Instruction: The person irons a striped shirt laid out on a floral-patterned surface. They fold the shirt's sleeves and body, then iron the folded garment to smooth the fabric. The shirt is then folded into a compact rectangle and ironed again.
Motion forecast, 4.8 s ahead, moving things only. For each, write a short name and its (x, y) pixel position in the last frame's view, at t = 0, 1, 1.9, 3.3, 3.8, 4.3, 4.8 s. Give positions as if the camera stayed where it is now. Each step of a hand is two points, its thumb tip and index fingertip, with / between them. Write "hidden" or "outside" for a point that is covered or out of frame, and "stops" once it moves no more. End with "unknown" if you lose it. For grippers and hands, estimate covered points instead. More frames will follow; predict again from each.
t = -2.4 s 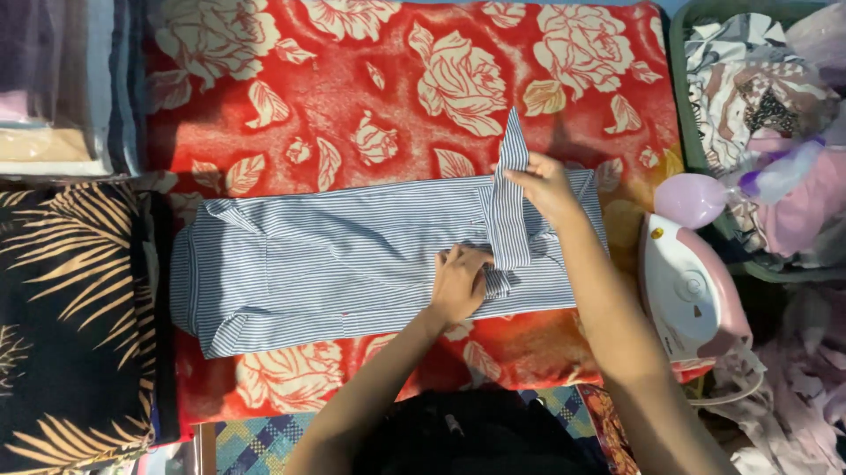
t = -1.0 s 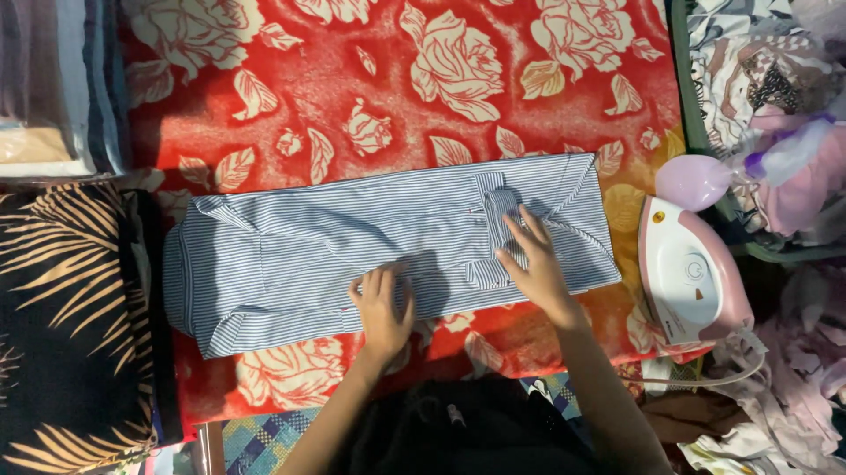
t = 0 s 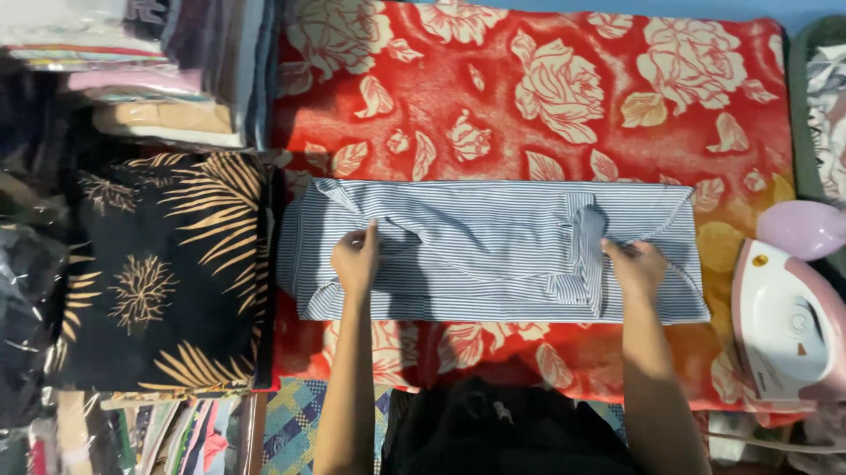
blue and white striped shirt: (489, 252) (484, 255) (489, 248) (489, 248) (489, 248) (502, 242) (509, 238)
left hand: (377, 222)/(374, 238) (413, 231)/(393, 233) (390, 206)/(356, 179) (385, 292)/(348, 268) (373, 302)/(330, 296) (333, 299)/(307, 301) (353, 312)/(344, 297)
right hand: (601, 244)/(629, 247) (600, 250)/(615, 257) (653, 190)/(667, 199) (573, 208)/(585, 172) (551, 233)/(563, 198) (521, 167)/(523, 157) (354, 183)/(349, 186)

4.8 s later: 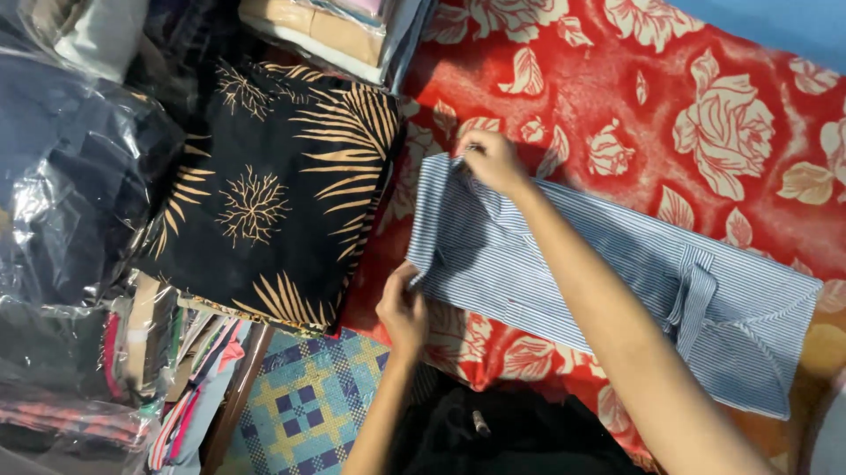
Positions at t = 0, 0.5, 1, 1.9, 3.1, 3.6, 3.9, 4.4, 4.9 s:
blue and white striped shirt: (601, 277) (633, 289) (598, 279) (573, 279) (621, 261) stops
pink and white iron: (833, 435) (833, 435) (833, 435) (833, 435) (841, 460) (610, 343) (596, 337) (531, 304) (491, 283)
left hand: (420, 286)/(420, 269) (468, 301)/(452, 278) (426, 280)/(385, 276) (467, 172)/(472, 155) (569, 289)/(569, 246) (444, 271)/(438, 234) (418, 248)/(407, 242) (416, 247)/(410, 251) (378, 250)/(382, 241)
right hand: (466, 155)/(460, 156) (563, 214)/(586, 166) (529, 196)/(541, 144) (790, 255)/(796, 284) outside (594, 324)/(622, 345) (570, 334)/(600, 323) (494, 298)/(494, 276) (451, 281)/(452, 256)

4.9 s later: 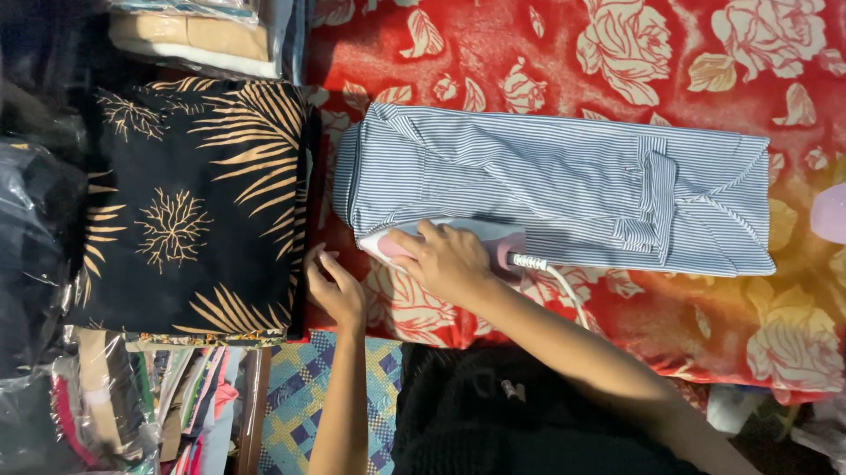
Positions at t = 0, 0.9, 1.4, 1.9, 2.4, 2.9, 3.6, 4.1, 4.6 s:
pink and white iron: (443, 251) (470, 266) (587, 268) (556, 262) (521, 261) (478, 258) (469, 258) (578, 268) (658, 287)
left hand: (322, 254)/(323, 245) (359, 242)/(346, 238) (379, 241)/(362, 245) (372, 240)/(361, 246) (372, 241)/(361, 248) (370, 241)/(361, 248) (347, 242)/(359, 233) (421, 248)/(412, 226) (531, 251)/(526, 210)
right hand: (398, 258)/(393, 234) (422, 281)/(416, 259) (542, 277)/(540, 255) (509, 265)/(510, 244) (477, 256)/(481, 234) (430, 269)/(429, 246) (411, 265)/(412, 253) (538, 256)/(545, 254) (625, 275)/(645, 281)

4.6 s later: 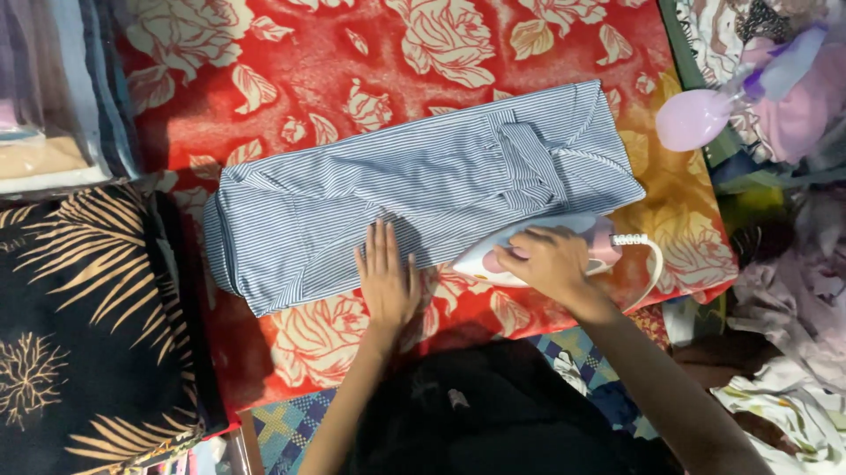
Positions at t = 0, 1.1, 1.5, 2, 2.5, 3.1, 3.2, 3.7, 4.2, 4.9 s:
pink and white iron: (537, 251) (503, 247) (452, 266) (382, 280) (383, 284) (570, 236) (579, 230) (616, 221) (608, 221) (584, 222)
left hand: (412, 258)/(390, 223) (283, 290)/(278, 270) (266, 305)/(240, 306) (248, 313)/(239, 310) (251, 309)/(239, 305) (425, 244)/(400, 207) stops
right hand: (499, 251)/(519, 251) (456, 241)/(471, 232) (404, 278)/(406, 253) (332, 312)/(326, 290) (326, 310)/(318, 292) (536, 214)/(551, 224) (546, 225)/(560, 232) (588, 217)/(603, 224) (584, 208)/(596, 217) (549, 211)/(566, 217)

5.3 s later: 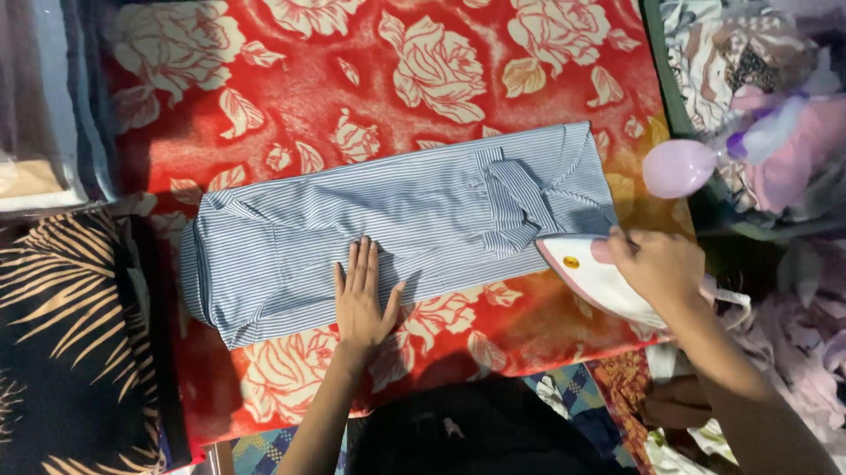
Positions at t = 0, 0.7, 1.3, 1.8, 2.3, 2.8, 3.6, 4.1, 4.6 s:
pink and white iron: (621, 277) (341, 157) (272, 171) (285, 169) (368, 148) (383, 139) (346, 156) (286, 180) (273, 186)
left hand: (403, 284)/(371, 244) (295, 230)/(244, 210) (291, 230)/(244, 216) (291, 233)/(245, 219) (298, 225)/(247, 217) (292, 225)/(247, 219) (270, 237)/(277, 228) (271, 240)/(228, 221) (271, 240)/(225, 227)
right hand: (619, 231)/(633, 245) (268, 152)/(308, 154) (207, 187)/(228, 164) (217, 190)/(241, 168) (321, 163)/(329, 142) (333, 146)/(347, 125) (295, 179)/(307, 158) (223, 203)/(247, 181) (207, 216)/(228, 194)

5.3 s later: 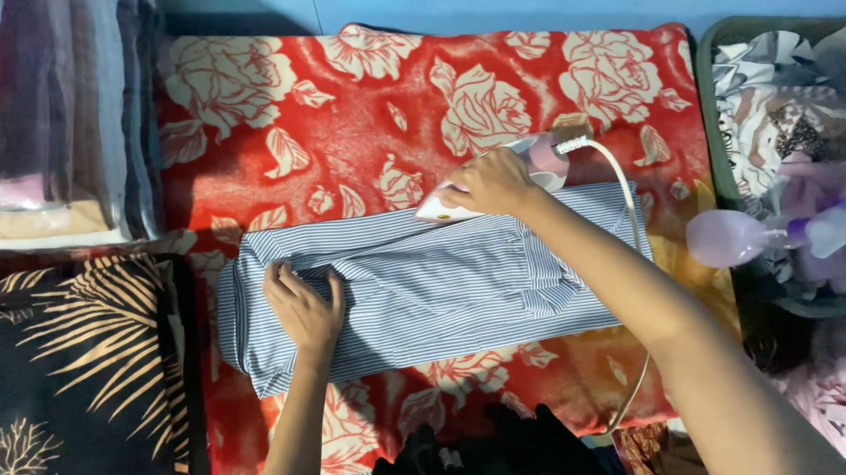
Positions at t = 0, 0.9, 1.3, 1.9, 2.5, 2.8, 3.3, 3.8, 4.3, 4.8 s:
blue and white striped shirt: (436, 284) (436, 284) (436, 284) (436, 284) (436, 284) (436, 284) (436, 284) (436, 284) (436, 284) (449, 268)
pink and white iron: (494, 181) (597, 185) (584, 188) (479, 192) (414, 197) (531, 163) (458, 234) (468, 269) (514, 383) (517, 389)
left hand: (332, 275)/(293, 263) (329, 273)/(290, 260) (329, 275)/(292, 262) (326, 276)/(289, 264) (320, 275)/(282, 262) (277, 254)/(274, 249) (284, 242)/(267, 246) (275, 234)/(263, 242) (289, 239)/(283, 242) (295, 232)/(293, 236)
right hand: (445, 196)/(463, 186) (559, 180)/(565, 173) (542, 185)/(555, 181) (422, 195)/(440, 192) (351, 208)/(370, 199) (482, 152)/(496, 148) (395, 231)/(427, 208) (404, 269)/(431, 238) (472, 391)/(483, 345) (509, 210)/(531, 218)

